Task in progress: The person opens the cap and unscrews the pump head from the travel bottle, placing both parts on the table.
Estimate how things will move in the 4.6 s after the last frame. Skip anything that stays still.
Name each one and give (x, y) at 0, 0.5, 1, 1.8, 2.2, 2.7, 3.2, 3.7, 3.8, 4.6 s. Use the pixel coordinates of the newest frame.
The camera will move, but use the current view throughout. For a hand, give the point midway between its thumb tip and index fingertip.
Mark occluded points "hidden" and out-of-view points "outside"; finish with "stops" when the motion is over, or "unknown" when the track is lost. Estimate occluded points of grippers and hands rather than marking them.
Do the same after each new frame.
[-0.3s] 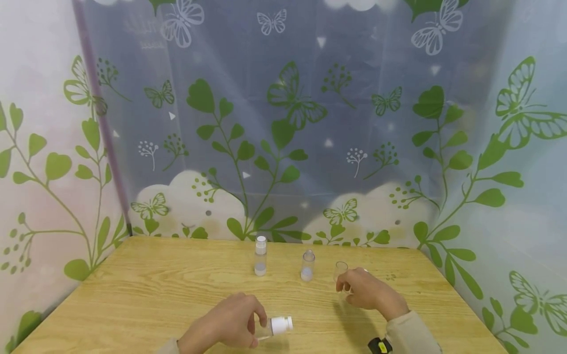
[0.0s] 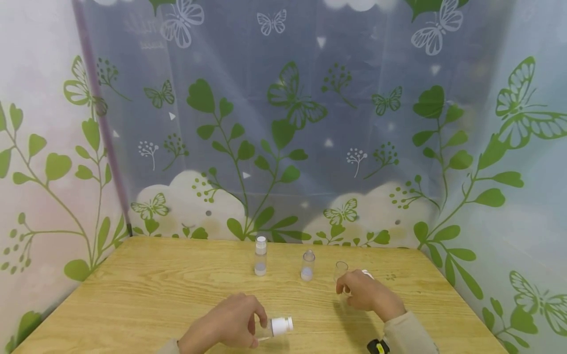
clear travel bottle body: (261, 329) (262, 331) (263, 331) (264, 332) (266, 333) (267, 334) (269, 335) (272, 335) stops
white pump head: (281, 325) (281, 326) (282, 327) (284, 327) (285, 328) (287, 330) (289, 331) (291, 330) stops
left hand: (261, 330) (261, 329) (261, 330) (263, 331) (266, 332) (266, 333) (270, 334) (273, 333) (274, 333) (278, 333)
right hand: (339, 293) (339, 294) (339, 292) (315, 292) (300, 302) (291, 311) (290, 312) (289, 315) (288, 316) (289, 321)

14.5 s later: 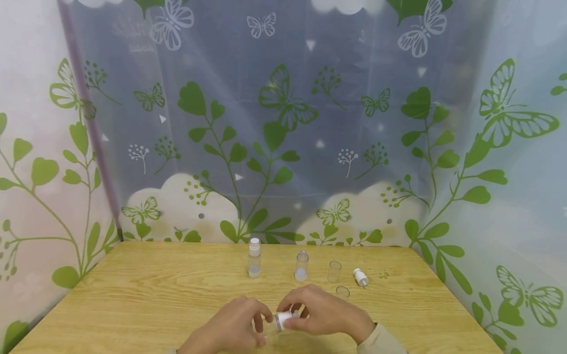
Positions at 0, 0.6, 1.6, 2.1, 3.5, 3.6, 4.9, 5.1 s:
white pump head: (286, 320) (286, 322) (288, 319) (288, 318) (288, 316) (288, 316) (297, 307) (299, 306)
right hand: (281, 311) (281, 311) (283, 317) (284, 315) (282, 311) (283, 311) (290, 308) (292, 305)

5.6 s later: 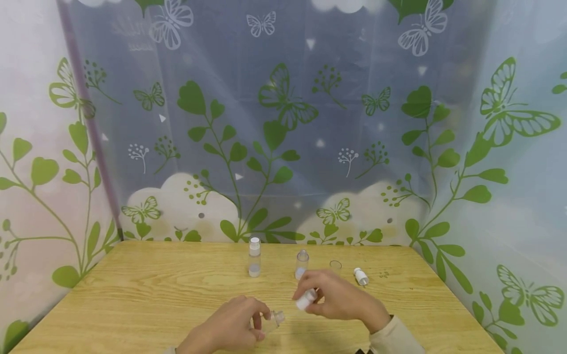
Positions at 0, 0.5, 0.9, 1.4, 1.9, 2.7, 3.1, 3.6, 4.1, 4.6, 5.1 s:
white pump head: (307, 299) (308, 296) (308, 293) (314, 285) (321, 280) (335, 274) (343, 274) (349, 274) (355, 273) (359, 275) (361, 280)
right hand: (299, 299) (298, 297) (304, 289) (307, 280) (315, 273) (324, 269) (331, 270) (336, 271) (344, 271) (350, 273) (352, 276)

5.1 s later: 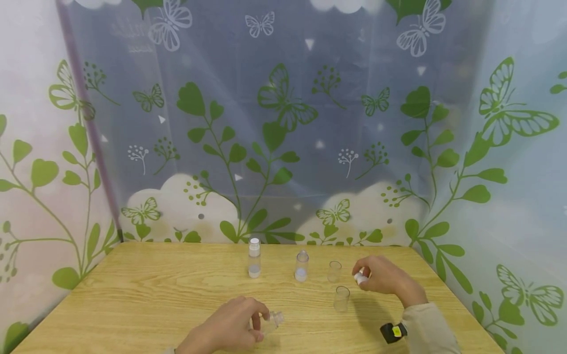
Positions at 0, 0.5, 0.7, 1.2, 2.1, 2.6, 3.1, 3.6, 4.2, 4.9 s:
white pump head: (361, 280) (360, 283) (359, 283) (360, 284) (366, 289) (368, 292) (370, 294) (370, 295) (371, 297) (372, 300)
right hand: (352, 276) (351, 278) (350, 279) (353, 279) (358, 281) (360, 283) (360, 286) (360, 286) (361, 289) (362, 293)

